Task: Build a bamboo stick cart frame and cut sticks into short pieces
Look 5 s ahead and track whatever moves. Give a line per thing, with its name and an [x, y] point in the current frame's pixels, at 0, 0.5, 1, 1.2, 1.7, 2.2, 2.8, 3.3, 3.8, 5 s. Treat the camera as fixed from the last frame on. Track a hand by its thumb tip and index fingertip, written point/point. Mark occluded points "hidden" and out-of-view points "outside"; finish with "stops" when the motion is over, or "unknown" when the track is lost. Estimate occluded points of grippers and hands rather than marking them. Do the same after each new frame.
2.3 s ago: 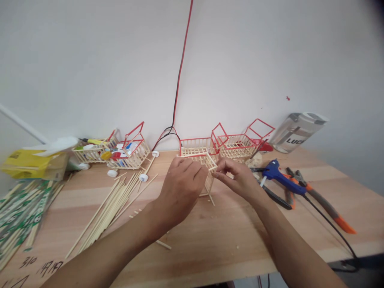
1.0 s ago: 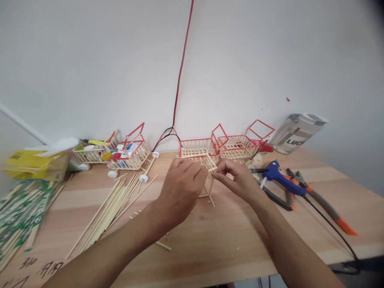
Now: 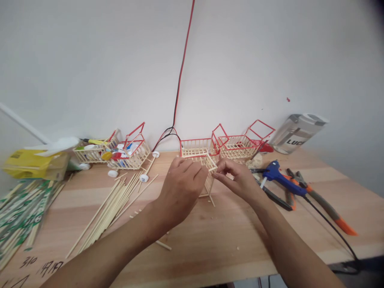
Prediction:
bamboo stick cart frame: [206, 173] [206, 173] [206, 172] [205, 172] [206, 173] [206, 174] [200, 182] [201, 179] [195, 178] [196, 181]
left hand: [205, 176]/[206, 176] [204, 175]/[205, 177] [204, 174]/[205, 176] [203, 173]/[205, 176] [204, 174]/[204, 176] [203, 175]/[203, 179] [197, 172]/[198, 177] [201, 173]/[202, 174] [187, 181]/[181, 161] [185, 176]/[183, 180]
right hand: [213, 173]/[219, 176] [213, 173]/[220, 177] [213, 173]/[219, 176] [213, 174]/[219, 176] [213, 173]/[219, 176] [214, 175]/[219, 177] [216, 171]/[208, 167] [210, 170]/[207, 169] [211, 167]/[208, 167] [209, 171]/[208, 170]

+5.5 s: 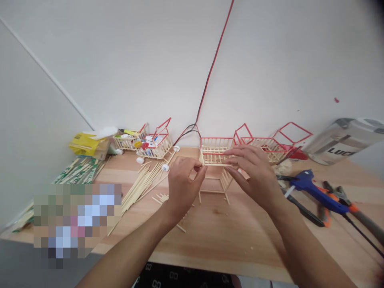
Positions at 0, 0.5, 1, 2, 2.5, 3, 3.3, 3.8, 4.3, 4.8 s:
smartphone: [81, 220] [81, 220] [81, 220] [81, 220] [81, 220] [81, 220] [81, 220] [81, 220] [87, 222] [110, 192]
left hand: [205, 166]/[202, 171] [202, 165]/[199, 168] [204, 166]/[200, 167] [204, 166]/[201, 170] [204, 165]/[201, 169] [205, 166]/[203, 168] [204, 169]/[201, 169] [179, 192]/[177, 179] [82, 233]/[77, 213] [109, 201]/[98, 186]
right hand: [227, 168]/[226, 165] [243, 160]/[237, 156] [226, 166]/[223, 162] [214, 165]/[214, 166] [216, 164]/[215, 167] [221, 163]/[219, 158] [273, 153]/[262, 147] [267, 160]/[258, 155] [258, 163]/[251, 158] [256, 164]/[250, 160]

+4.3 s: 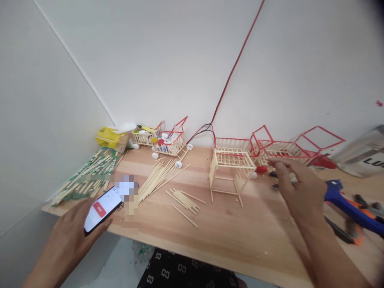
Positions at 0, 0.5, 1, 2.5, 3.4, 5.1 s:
smartphone: [109, 205] [129, 181] [135, 165] stops
left hand: [105, 214]/[101, 196] [128, 189]/[118, 175] [140, 168]/[127, 156] [219, 172]/[222, 161] [217, 166]/[219, 157] [216, 169]/[215, 161]
right hand: [279, 166]/[271, 160] [275, 167]/[268, 163] [275, 168]/[269, 164] [280, 167]/[273, 162] [282, 166]/[273, 163] outside

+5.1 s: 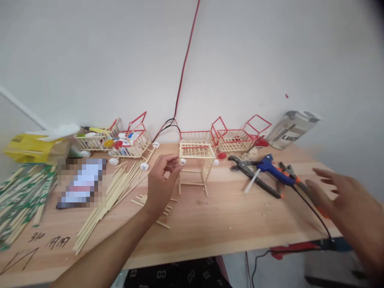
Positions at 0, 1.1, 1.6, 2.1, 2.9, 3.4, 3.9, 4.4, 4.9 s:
blue hot glue gun: [274, 170] [272, 167] [277, 165] [293, 169] [232, 175] [214, 172] [207, 158] stops
right hand: [308, 181]/[313, 171] [276, 171]/[281, 168] [283, 171]/[287, 166] [289, 174]/[291, 167] [234, 183]/[223, 177] [217, 183]/[211, 184] [207, 166]/[198, 160] [204, 169]/[195, 160] [203, 169]/[194, 159]

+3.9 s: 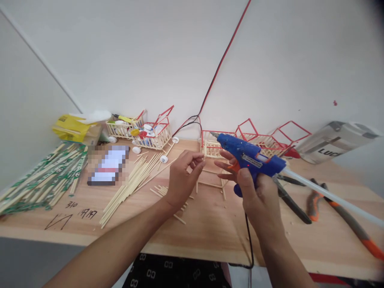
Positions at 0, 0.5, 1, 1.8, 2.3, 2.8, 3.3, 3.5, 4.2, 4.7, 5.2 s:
blue hot glue gun: [250, 159] [242, 159] [241, 159] [249, 183] [245, 186] [243, 185] [242, 186] [241, 187] [242, 187] [243, 188] [245, 183]
right hand: [240, 168]/[226, 160] [233, 170]/[221, 160] [232, 170]/[221, 158] [237, 194]/[228, 192] [234, 198]/[227, 195] [234, 196]/[227, 196] [231, 197]/[230, 190] [231, 197]/[230, 190] [232, 197]/[230, 191] [231, 197]/[231, 193] [234, 193]/[232, 189]

